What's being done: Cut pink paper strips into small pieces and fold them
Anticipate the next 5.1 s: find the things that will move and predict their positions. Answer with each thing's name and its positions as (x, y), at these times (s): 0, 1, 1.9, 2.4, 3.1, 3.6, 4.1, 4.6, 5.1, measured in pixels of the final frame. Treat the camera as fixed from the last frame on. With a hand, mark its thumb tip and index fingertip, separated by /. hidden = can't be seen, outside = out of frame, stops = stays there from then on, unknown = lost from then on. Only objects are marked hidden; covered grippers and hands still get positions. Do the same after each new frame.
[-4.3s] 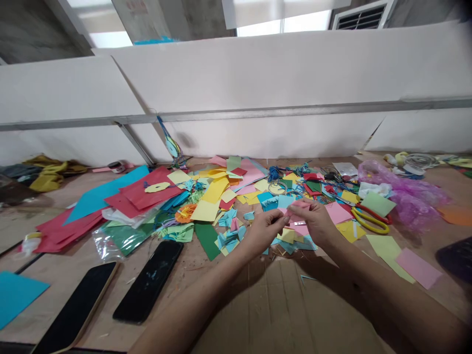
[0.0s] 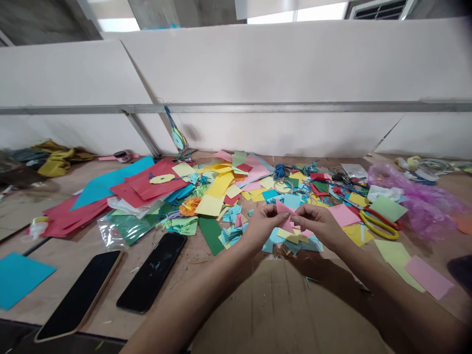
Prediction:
small pink paper piece: (285, 213) (288, 208) (291, 206) (302, 206) (299, 209) (297, 210) (291, 212) stops
left hand: (295, 212)/(289, 215) (293, 218)/(291, 210) (298, 221)/(292, 212) (295, 214)/(293, 213) (295, 213)/(288, 217) (290, 212)/(286, 222) (289, 212)/(283, 223) (289, 207)/(285, 216) (289, 206)/(282, 213)
right hand: (291, 217)/(296, 223) (296, 219)/(291, 218) (292, 215)/(298, 212) (297, 210)/(296, 210) (293, 216)/(296, 218) (294, 215)/(296, 217) (291, 216)/(295, 223) (288, 215)/(295, 226) (290, 221)/(299, 231)

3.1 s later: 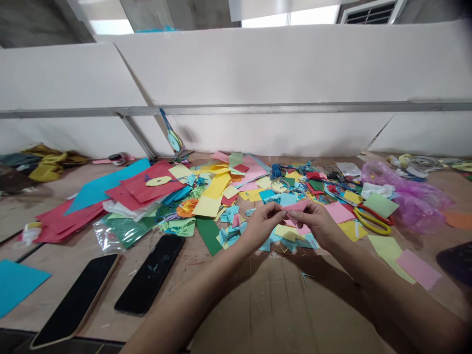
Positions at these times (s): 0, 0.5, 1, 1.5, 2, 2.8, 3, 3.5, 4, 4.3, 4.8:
small pink paper piece: (294, 207) (293, 208) (287, 211) (285, 209) (284, 211) (281, 214) (282, 216) (284, 215) stops
left hand: (291, 211)/(284, 216) (285, 210)/(282, 221) (285, 211)/(280, 221) (285, 206)/(281, 215) (285, 204)/(278, 212) (285, 211)/(273, 218) (288, 213)/(276, 220) (288, 212)/(279, 220) (289, 211)/(279, 219) (288, 210)/(279, 219) (288, 210)/(283, 219)
right hand: (289, 214)/(291, 216) (289, 213)/(292, 215) (286, 214)/(291, 221) (284, 214)/(291, 224) (286, 219)/(295, 228) (287, 225)/(282, 223) (287, 226)/(282, 225) (285, 225)/(284, 228) (286, 222)/(285, 223) (286, 218)/(289, 219) (286, 216)/(292, 216)

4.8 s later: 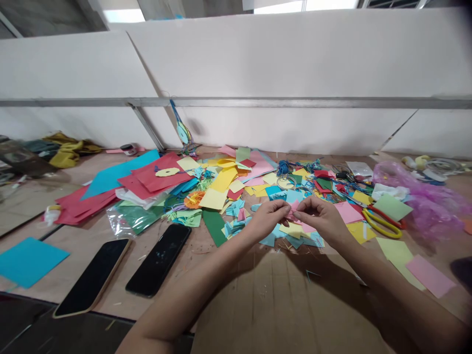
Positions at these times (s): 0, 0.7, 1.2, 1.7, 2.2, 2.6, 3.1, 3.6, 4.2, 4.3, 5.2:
right hand: (293, 213)/(298, 213) (295, 214)/(301, 215) (294, 215)/(301, 215) (293, 216)/(301, 217) (299, 206)/(302, 203) (297, 207)/(300, 213) (294, 208)/(299, 215) (295, 207)/(296, 212) (294, 210)/(297, 212) (295, 210)/(298, 211) (297, 209)/(297, 203)

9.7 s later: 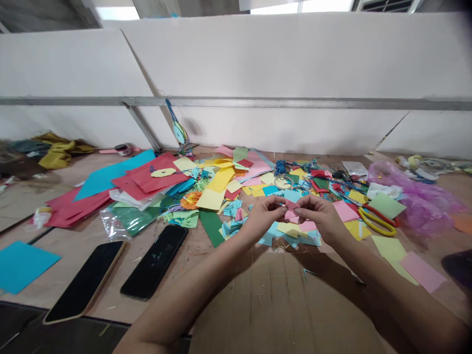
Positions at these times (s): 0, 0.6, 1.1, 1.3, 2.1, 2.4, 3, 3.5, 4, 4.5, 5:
left hand: (292, 209)/(290, 206) (293, 208)/(289, 208) (294, 205)/(286, 210) (294, 206)/(288, 210) (292, 211)/(287, 216) (292, 206)/(284, 214) (290, 210)/(285, 220) (291, 214)/(288, 222) (290, 206)/(287, 216) (291, 208)/(285, 211) (291, 208)/(283, 209)
right hand: (294, 209)/(297, 208) (294, 207)/(297, 208) (293, 207)/(295, 209) (293, 208)/(296, 212) (294, 208)/(297, 214) (290, 209)/(293, 212) (293, 207)/(294, 217) (293, 209)/(295, 215) (289, 210)/(292, 214) (288, 213)/(289, 217) (289, 211)/(293, 216)

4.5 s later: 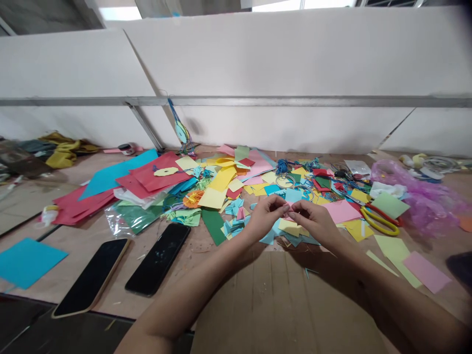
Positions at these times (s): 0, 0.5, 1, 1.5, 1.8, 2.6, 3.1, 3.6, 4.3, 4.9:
small pink paper piece: (288, 211) (290, 206) (291, 206) (264, 199) (240, 215) hidden hidden hidden hidden hidden
small metal snips: hidden hidden hidden (309, 217) (314, 218) (310, 203) (304, 207) stops
left hand: (293, 207)/(287, 210) (293, 207)/(284, 208) (294, 208)/(287, 210) (268, 200)/(261, 205) (240, 211)/(237, 206) outside/(275, 309) outside/(269, 313) outside/(268, 314) outside/(268, 314) unknown
right hand: (290, 212)/(291, 216) (291, 209)/(295, 215) (293, 211)/(298, 218) (309, 209)/(307, 211) (322, 220)/(315, 217) (307, 207)/(302, 198) (329, 234)/(321, 223) (350, 245)/(342, 240) (325, 236)/(321, 237) (312, 236)/(319, 234)

